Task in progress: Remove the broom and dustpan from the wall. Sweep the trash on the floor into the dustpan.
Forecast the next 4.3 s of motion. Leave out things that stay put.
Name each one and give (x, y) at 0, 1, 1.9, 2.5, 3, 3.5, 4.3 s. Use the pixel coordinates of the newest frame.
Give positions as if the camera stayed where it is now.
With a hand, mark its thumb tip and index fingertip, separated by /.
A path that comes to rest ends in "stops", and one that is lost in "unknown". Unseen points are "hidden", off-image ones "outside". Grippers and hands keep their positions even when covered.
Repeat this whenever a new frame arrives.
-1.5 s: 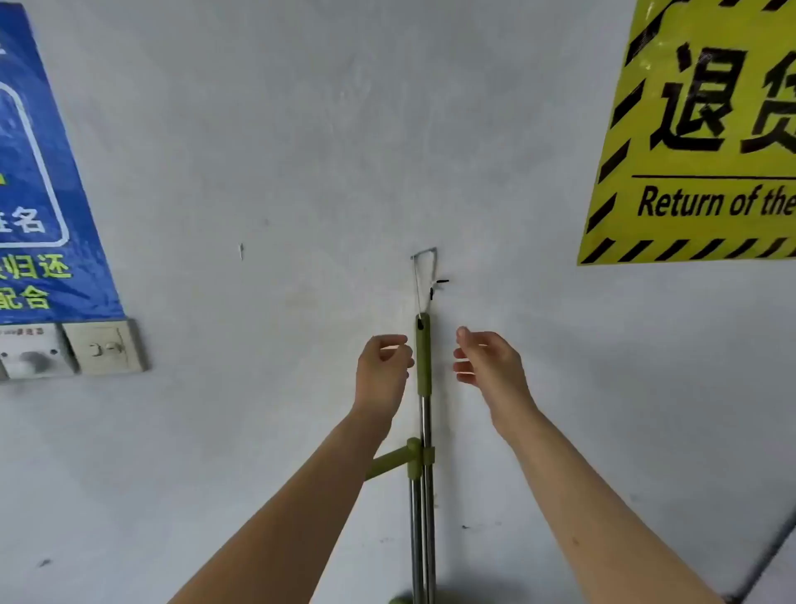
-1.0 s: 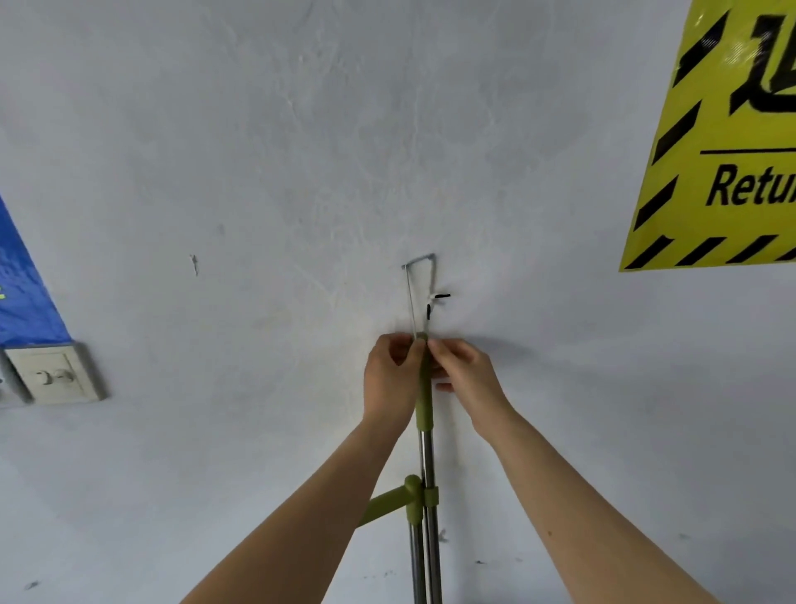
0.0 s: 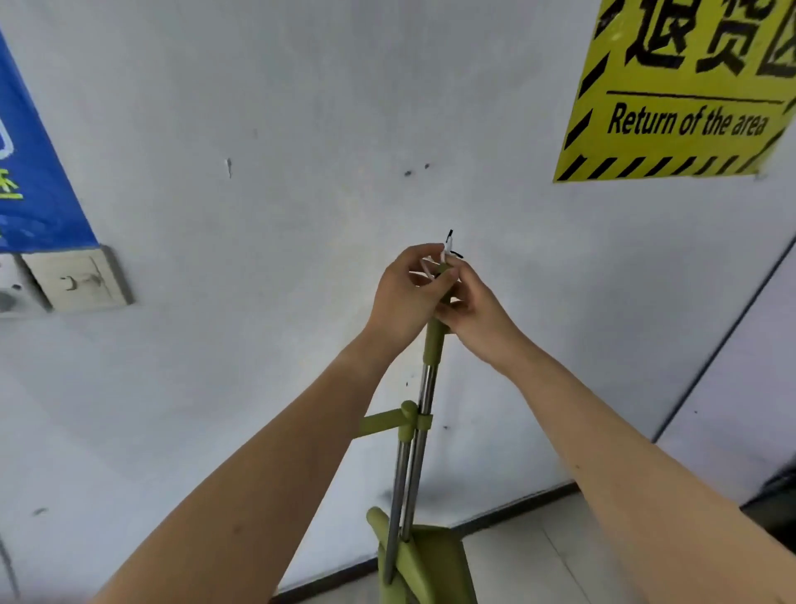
green broom: (424, 417) outside outside outside outside outside hidden
green long-handled dustpan: (410, 542) outside outside outside outside outside hidden
left hand: (454, 269)/(447, 246) outside outside outside outside outside unknown
right hand: (431, 302)/(430, 255) (445, 567)/(443, 555) (505, 565)/(507, 578) (540, 572)/(542, 592) outside outside unknown

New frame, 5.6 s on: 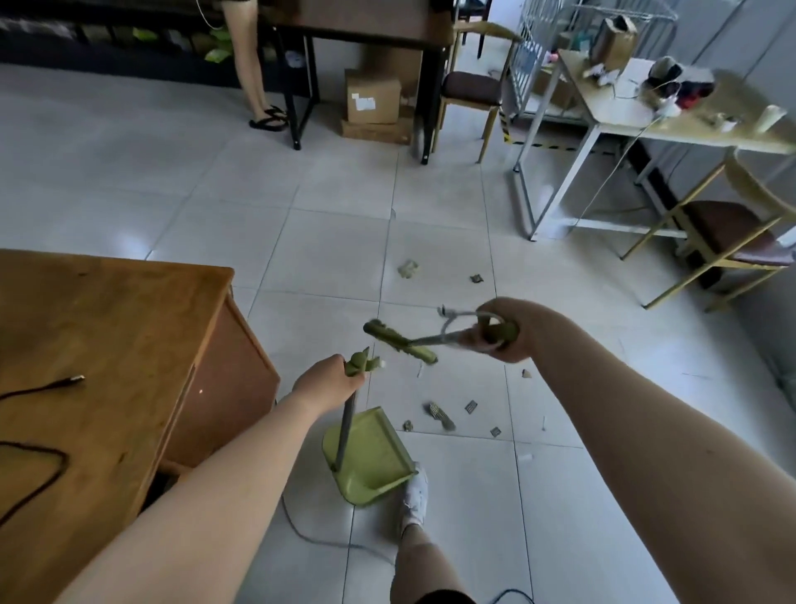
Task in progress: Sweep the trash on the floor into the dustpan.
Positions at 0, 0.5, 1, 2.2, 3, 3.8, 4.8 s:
green broom: (420, 341) (445, 218) (424, 181) (443, 308) (434, 336) (541, 345) (521, 364)
green long-handled dustpan: (366, 453) (392, 296) (393, 198) (380, 282) (393, 395) (483, 385) (524, 433)
left hand: (364, 373)/(347, 383) (390, 245)/(373, 256) (383, 177)/(370, 182) (372, 248)/(355, 255) (351, 341)/(336, 353) (453, 347)/(440, 361) (477, 387)/(469, 404)
right hand: (475, 333)/(470, 329) (464, 228)/(467, 224) (434, 196)/(432, 194) (476, 330)/(476, 337) (468, 354)/(477, 363) (593, 335)/(609, 335) (571, 334)/(576, 337)

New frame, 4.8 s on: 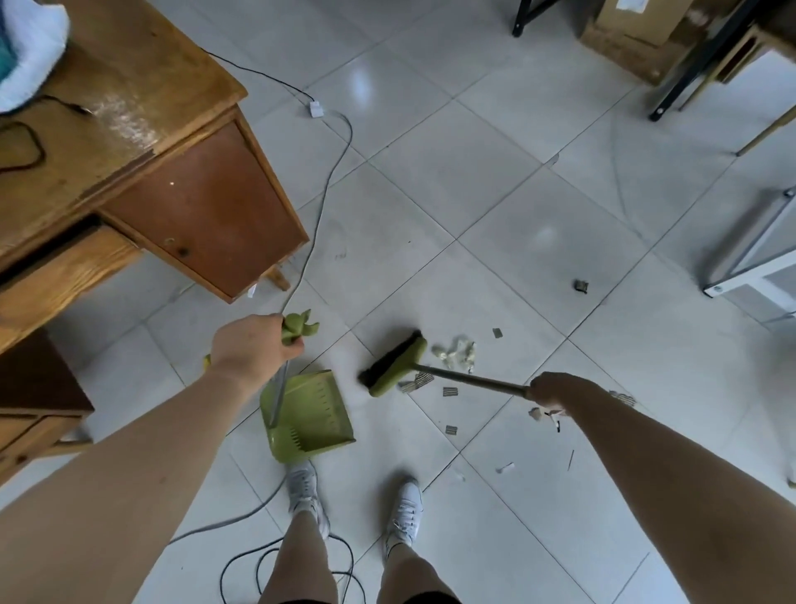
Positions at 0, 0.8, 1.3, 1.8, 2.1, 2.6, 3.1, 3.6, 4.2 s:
green broom: (450, 375) (590, 389) (642, 259) (622, 224) (600, 250) (559, 346) (528, 472) (629, 502) outside
green long-handled dustpan: (305, 412) (468, 327) (501, 249) (532, 186) (520, 192) (464, 248) (445, 379) (454, 444) (591, 439)
left hand: (302, 334)/(276, 340) (472, 271)/(443, 267) (502, 202)/(478, 197) (536, 157)/(517, 154) (522, 159)/(501, 157) (481, 207)/(458, 201) (468, 339)/(444, 323) (482, 375)/(454, 363) (591, 383)/(561, 376)
right hand: (535, 394)/(541, 404) (712, 430)/(734, 442) (685, 313)/(682, 315) (634, 264)/(623, 267) (614, 299)/(608, 310) (597, 415)/(599, 434) (561, 571)/(560, 593) (628, 597)/outside (794, 595)/(772, 588)

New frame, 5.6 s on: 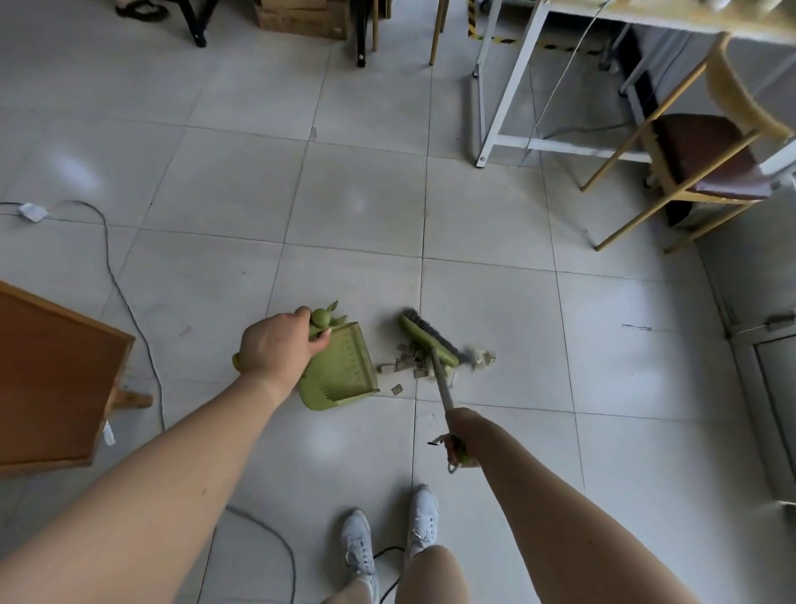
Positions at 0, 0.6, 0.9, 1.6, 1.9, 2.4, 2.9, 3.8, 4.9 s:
green broom: (440, 374) (532, 377) (518, 397) (484, 386) (482, 404) (447, 428) (388, 440) (341, 404) (410, 372)
green long-handled dustpan: (335, 366) (333, 428) (361, 442) (347, 445) (307, 453) (285, 446) (250, 476) (237, 460) (309, 439)
left hand: (330, 325)/(302, 326) (318, 388)/(288, 390) (346, 387)/(315, 389) (347, 390)/(316, 386) (313, 391)/(283, 386) (290, 388)/(261, 385) (254, 393)/(226, 390) (237, 395)/(208, 392) (286, 387)/(259, 400)
right hand: (454, 425)/(444, 438) (542, 423)/(525, 429) (516, 442)/(502, 453) (489, 403)/(481, 410) (502, 432)/(489, 435) (449, 465)/(429, 470) (402, 461)/(387, 470) (338, 415)/(336, 413) (424, 419)/(411, 432)

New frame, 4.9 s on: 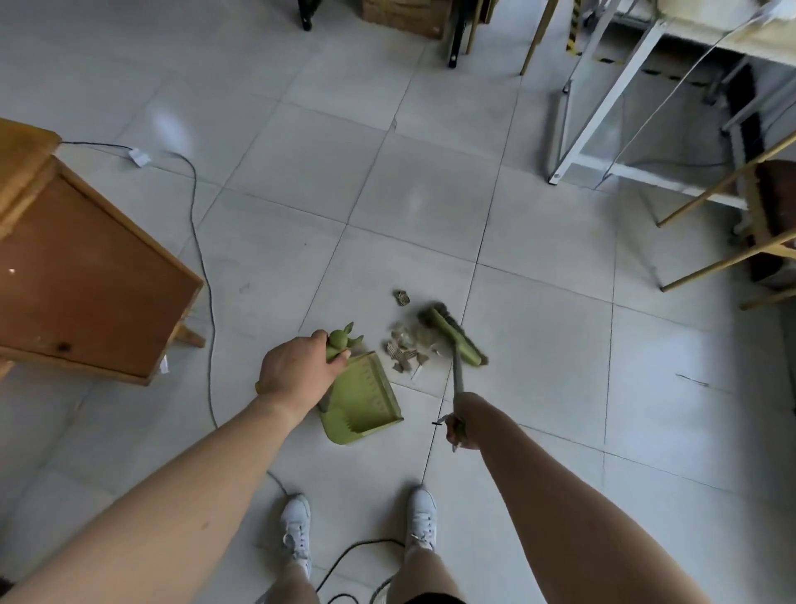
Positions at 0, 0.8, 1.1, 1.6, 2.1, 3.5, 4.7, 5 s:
green broom: (456, 361) (452, 306) (450, 331) (484, 340) (500, 380) (522, 394) (451, 361) (442, 355)
green long-handled dustpan: (358, 397) (396, 390) (383, 402) (391, 423) (409, 452) (413, 495) (360, 431) (365, 427)
left hand: (346, 344)/(320, 351) (378, 349)/(353, 361) (372, 351)/(348, 358) (377, 375)/(351, 385) (388, 395)/(362, 406) (411, 423)/(382, 425) (334, 395)/(309, 407) (342, 395)/(320, 403)
right hand: (461, 409)/(447, 417) (485, 342)/(479, 348) (498, 374)/(497, 384) (521, 386)/(521, 396) (524, 432)/(516, 442) (548, 444)/(543, 454) (475, 399)/(462, 403) (452, 392)/(445, 395)

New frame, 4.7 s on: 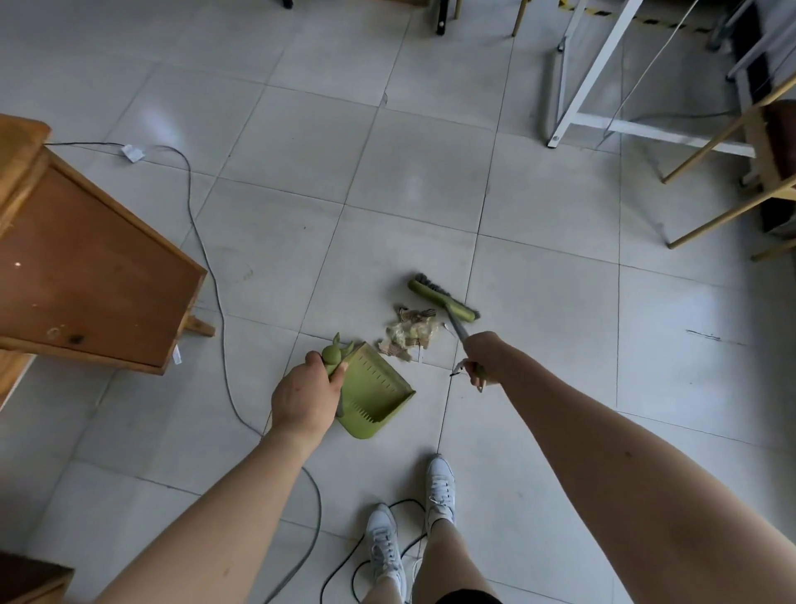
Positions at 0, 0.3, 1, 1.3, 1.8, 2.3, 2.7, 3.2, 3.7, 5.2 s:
green broom: (454, 320) (445, 316) (415, 390) (416, 406) (432, 400) (409, 470) (435, 472) (440, 523) outside outside
green long-handled dustpan: (368, 391) (373, 387) (376, 402) (372, 434) (343, 485) (345, 493) (355, 515) outside outside outside
paper and cardboard scraps: (410, 331) (410, 331) (383, 370) (384, 395) (366, 422) (359, 429) (361, 429) (347, 477) (342, 507) (364, 510)
left hand: (340, 358)/(317, 371) (348, 358)/(327, 367) (348, 368)/(332, 382) (346, 386)/(331, 396) (305, 444)/(287, 453) (308, 451)/(292, 463) (304, 468)/(286, 479) (267, 568)/(240, 583) outside outside
right hand: (480, 356)/(468, 360) (458, 351)/(450, 354) (442, 427)/(437, 442) (472, 397)/(462, 408) (467, 425)/(458, 445) (471, 479)/(467, 497) (514, 475)/(513, 485) (496, 559)/(491, 585) outside outside

